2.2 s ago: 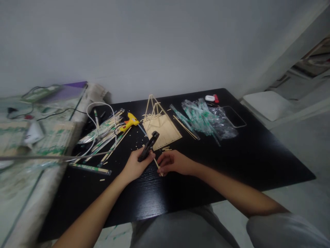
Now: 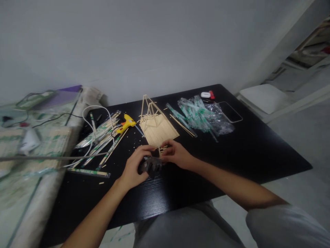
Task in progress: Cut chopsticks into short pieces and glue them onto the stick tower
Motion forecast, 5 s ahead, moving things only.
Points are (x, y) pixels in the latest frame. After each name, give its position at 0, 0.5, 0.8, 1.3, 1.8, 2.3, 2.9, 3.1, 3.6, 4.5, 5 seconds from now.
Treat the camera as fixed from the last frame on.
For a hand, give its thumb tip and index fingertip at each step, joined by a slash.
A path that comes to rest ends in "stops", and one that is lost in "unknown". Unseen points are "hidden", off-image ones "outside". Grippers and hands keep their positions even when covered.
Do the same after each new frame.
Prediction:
black cutting pliers: (151, 165) (148, 146) (151, 148) (152, 149) (153, 149) (153, 150) (153, 150) (153, 150) (154, 150) (153, 152) (147, 145)
bare wooden chopstick length: (159, 152) (161, 144) (162, 142) (162, 142) (163, 142) (162, 142) (162, 142) (162, 142) (162, 142) stops
left hand: (152, 166)/(152, 159) (140, 153)/(139, 149) (143, 155)/(142, 149) (145, 156)/(143, 149) (146, 158)/(144, 153) (146, 159)/(144, 153) (146, 160)/(144, 152) (147, 159)/(144, 152) (146, 159)/(144, 153) (141, 161)/(143, 158) (139, 152)/(137, 148)
right hand: (159, 161)/(162, 148) (163, 151)/(164, 134) (164, 149)/(165, 134) (166, 148)/(166, 137) (167, 148)/(167, 138) (168, 147)/(160, 141) (168, 148)/(160, 142) (168, 148)/(161, 142) (168, 148)/(161, 143) (167, 149)/(160, 144) (165, 146)/(164, 142)

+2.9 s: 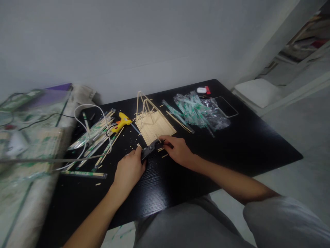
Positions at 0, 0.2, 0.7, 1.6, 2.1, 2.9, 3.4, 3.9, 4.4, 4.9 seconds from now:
black cutting pliers: (151, 148) (150, 148) (151, 148) (150, 150) (144, 143) (148, 149) (148, 157) (147, 157) (144, 142) (148, 148)
bare wooden chopstick length: (159, 140) (159, 139) (159, 139) (159, 140) (161, 142) (163, 144) (164, 151) (163, 150) (160, 147) (154, 156)
left hand: (143, 158)/(141, 151) (144, 158)/(141, 151) (144, 157)/(141, 151) (138, 160)/(140, 156) (136, 151)/(134, 147) (145, 150)/(140, 157) (151, 155)/(142, 164) (151, 155)/(140, 163) (141, 145)/(134, 155) (152, 153)/(150, 156)
right hand: (165, 145)/(157, 140) (165, 145)/(157, 139) (165, 146)/(158, 141) (165, 146)/(157, 141) (162, 143)/(161, 139) (164, 142)/(165, 143) (161, 146)/(159, 149) (161, 146)/(161, 148) (158, 149)/(160, 149) (154, 161)/(157, 160)

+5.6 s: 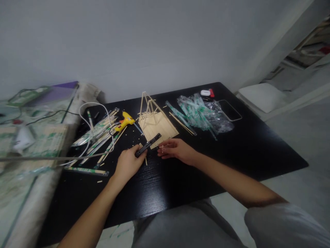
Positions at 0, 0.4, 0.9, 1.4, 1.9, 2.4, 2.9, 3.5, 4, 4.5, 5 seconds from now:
black cutting pliers: (148, 145) (149, 145) (154, 149) stops
left hand: (145, 152)/(142, 156) (141, 151)/(140, 145) (144, 155)/(145, 150) (145, 155)/(145, 152) (146, 156)/(145, 153) (146, 156)/(146, 154) (144, 157)/(145, 156) (143, 156)/(144, 152) stops

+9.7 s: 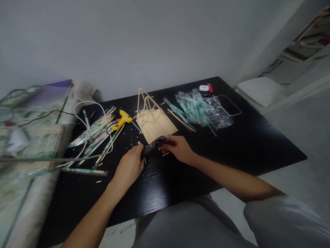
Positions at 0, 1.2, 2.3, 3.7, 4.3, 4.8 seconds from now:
black cutting pliers: (153, 145) (154, 145) (145, 142) (144, 142) (143, 137) (145, 138)
bare wooden chopstick length: hidden hidden (145, 160) hidden (151, 156) (154, 156)
left hand: (141, 156)/(144, 154) (143, 156)/(146, 155) (147, 149)/(145, 154) (140, 152)/(139, 154) (152, 147)/(149, 150) (155, 148)/(151, 152)
right hand: (159, 147)/(161, 147) (159, 148)/(164, 145) (159, 147)/(158, 141) (162, 140)/(163, 139) (155, 161)/(154, 154) (155, 163)/(155, 155)

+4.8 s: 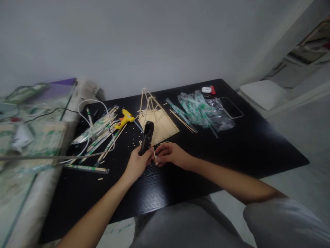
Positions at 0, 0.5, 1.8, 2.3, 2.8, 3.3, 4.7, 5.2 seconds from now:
black cutting pliers: (147, 138) (145, 143) (148, 141) (144, 139) (143, 140) (150, 142) (154, 145) (144, 138)
bare wooden chopstick length: (155, 156) (158, 149) (155, 151) (152, 148) (157, 149) (162, 138) (163, 139) hidden
left hand: (157, 147)/(152, 152) (156, 155)/(151, 146) (157, 154)/(152, 151) (156, 153)/(150, 149) (149, 148)/(145, 146) (146, 150)/(144, 144) (142, 156)/(144, 154) (139, 146)/(136, 143)
right hand: (156, 162)/(156, 155) (159, 153)/(160, 144) (157, 160)/(162, 148) (155, 158)/(155, 158) (156, 155)/(158, 158) (164, 143)/(163, 144) (165, 143)/(165, 146) (164, 145)/(162, 145)

